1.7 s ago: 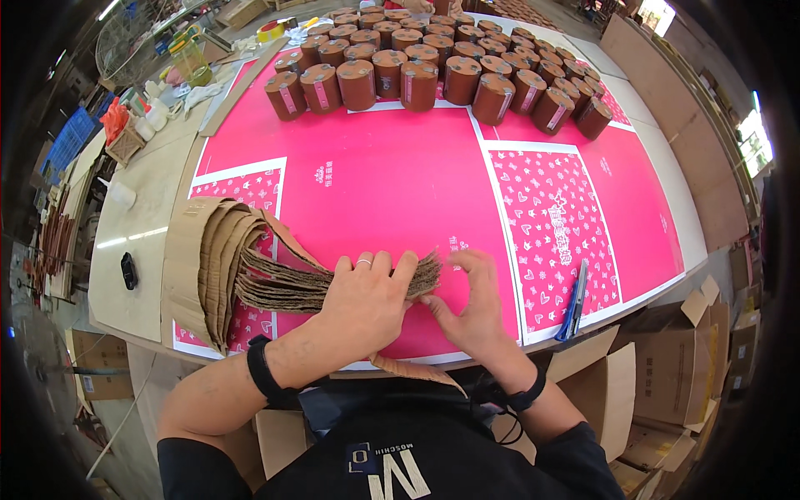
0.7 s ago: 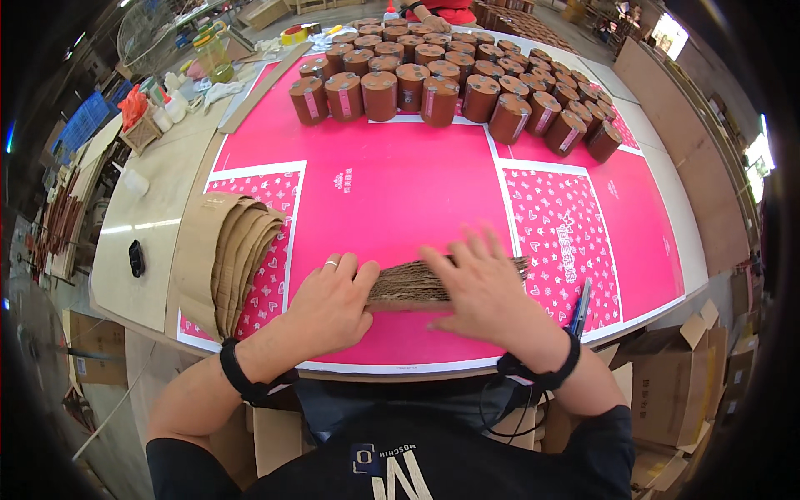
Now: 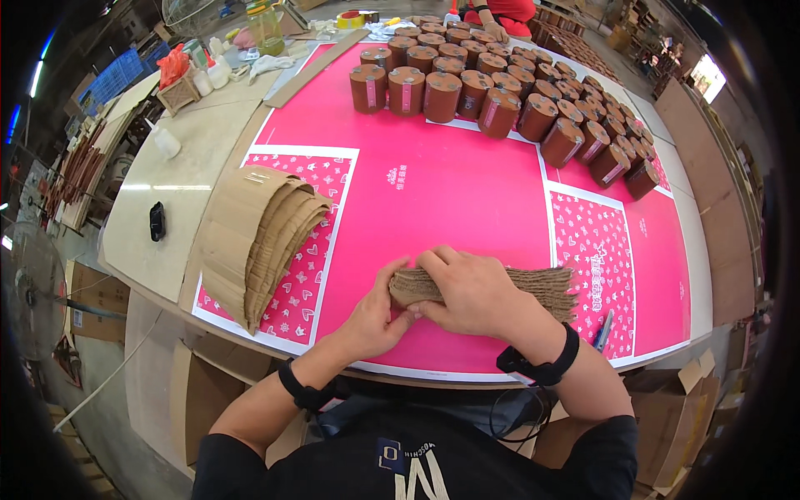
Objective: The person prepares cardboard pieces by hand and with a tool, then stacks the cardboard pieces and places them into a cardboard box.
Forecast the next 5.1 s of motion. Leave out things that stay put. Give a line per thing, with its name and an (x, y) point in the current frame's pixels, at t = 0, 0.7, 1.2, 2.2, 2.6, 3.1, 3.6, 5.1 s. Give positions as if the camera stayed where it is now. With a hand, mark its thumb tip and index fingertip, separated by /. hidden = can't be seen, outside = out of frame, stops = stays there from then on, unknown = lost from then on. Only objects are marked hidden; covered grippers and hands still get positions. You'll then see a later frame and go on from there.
stack of brown cardboard strips: (485, 290) (491, 291) (474, 283) (469, 268) (469, 265) (464, 305) (455, 299) (492, 324)
left hand: (417, 313)/(406, 261) (417, 291)/(414, 260) (420, 296)/(414, 261) (415, 283)/(398, 232) (452, 304)/(439, 256) (427, 313)/(435, 245) (417, 292)/(444, 258) (427, 325)/(462, 293)
right hand: (422, 307)/(429, 261) (430, 294)/(442, 264) (446, 298)/(453, 257) (474, 270)/(491, 249) (484, 254)/(496, 242) (460, 279)/(459, 277) (447, 279)/(454, 235) (502, 291)/(464, 271)

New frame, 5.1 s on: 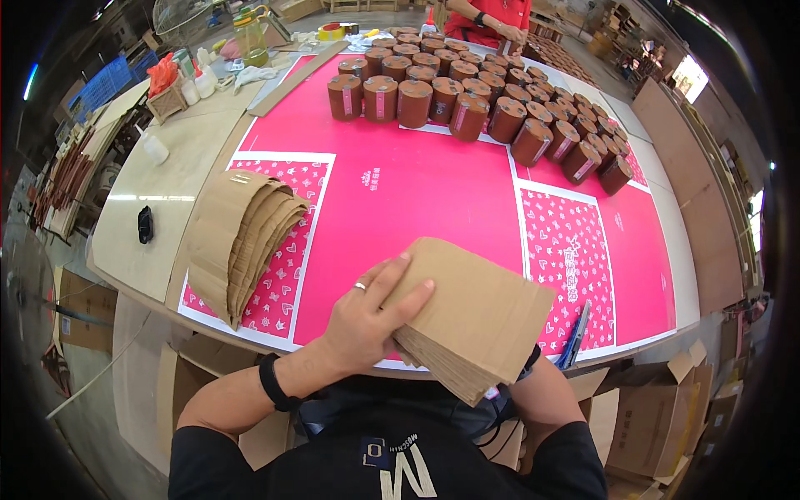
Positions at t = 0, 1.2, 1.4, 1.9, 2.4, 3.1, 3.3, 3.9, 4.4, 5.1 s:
stack of brown cardboard strips: (465, 312) (389, 282) (373, 290) (401, 278) (399, 269) (400, 267) (401, 270) (392, 280) (400, 273) (407, 269)
left hand: (402, 314)/(431, 279) (366, 304)/(379, 245) (334, 321)/(347, 254) (339, 310)/(327, 249) (334, 304)/(325, 262) (347, 306)/(312, 233) (342, 307)/(322, 238) (346, 311)/(338, 254) (351, 298)/(343, 261) (344, 297)/(335, 266)
right hand: (473, 281)/(437, 264) (431, 315)/(432, 253) (452, 301)/(444, 263) (486, 293)/(476, 240) (483, 283)/(485, 215) (477, 283)/(472, 231) (476, 285)/(475, 230) (407, 297)/(394, 245) (380, 286)/(372, 244) (352, 288)/(346, 257)

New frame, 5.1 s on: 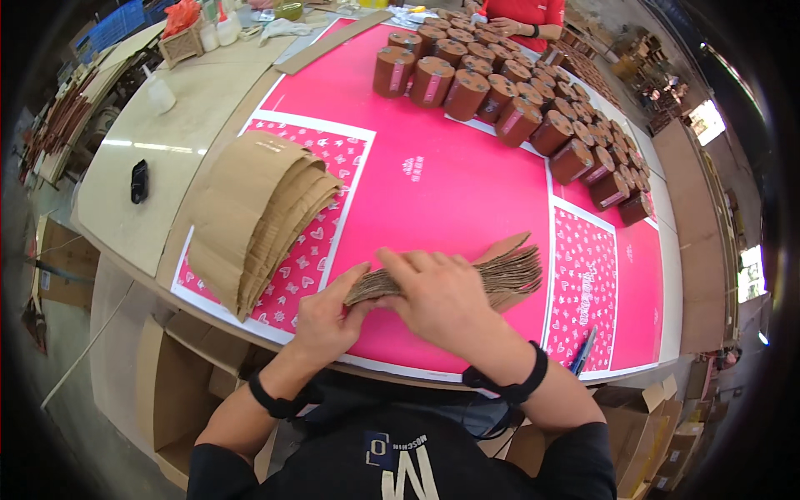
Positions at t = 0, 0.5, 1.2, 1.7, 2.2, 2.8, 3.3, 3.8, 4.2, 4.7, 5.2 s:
stack of brown cardboard strips: (448, 278) (441, 285) (439, 265) (428, 275) (419, 278) (424, 276) (418, 266) (425, 251) (394, 272) (409, 306) (411, 314)
left hand: (370, 297)/(366, 263) (383, 303)/(375, 268) (381, 304)/(365, 259) (364, 305)/(350, 264) (360, 317)/(345, 276) (365, 345)/(353, 306) (352, 332)/(341, 292) (394, 326)/(361, 282) (325, 333)/(299, 285) (340, 347)/(309, 280) (354, 336)/(332, 285)
right hand: (386, 292)/(384, 257) (413, 290)/(420, 270) (429, 270)/(455, 250) (444, 286)/(467, 261) (459, 288)/(477, 254) (464, 274)/(475, 244) (471, 271)/(471, 236) (458, 212)/(465, 193) (477, 274)/(485, 225) (499, 323)/(493, 267) (430, 331)/(415, 269)

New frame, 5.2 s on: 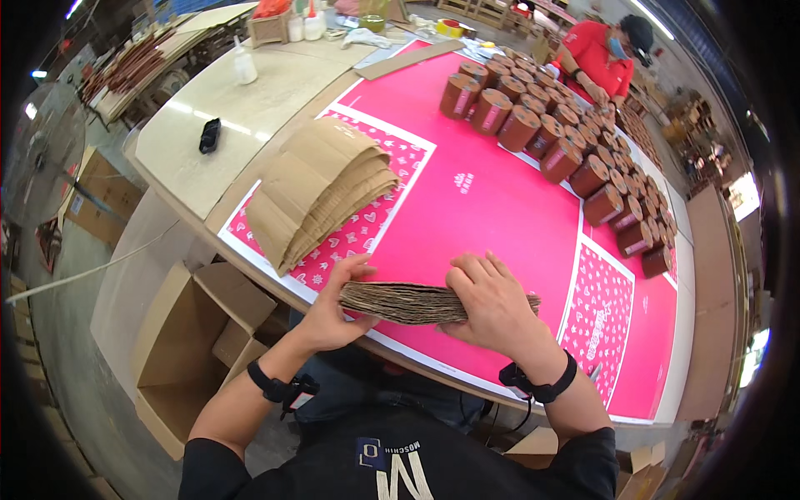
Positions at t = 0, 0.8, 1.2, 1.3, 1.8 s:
stack of brown cardboard strips: (434, 304) (271, 332) (251, 360) (249, 357) (199, 371)
left hand: (378, 316)/(370, 264) (225, 351)/(250, 311) (229, 372)/(224, 353) (228, 367)/(231, 357) (193, 381)/(181, 345)
right hand: (447, 325)/(446, 263) (279, 336)/(277, 299) (245, 355)/(254, 338) (235, 352)/(246, 338) (208, 361)/(223, 340)

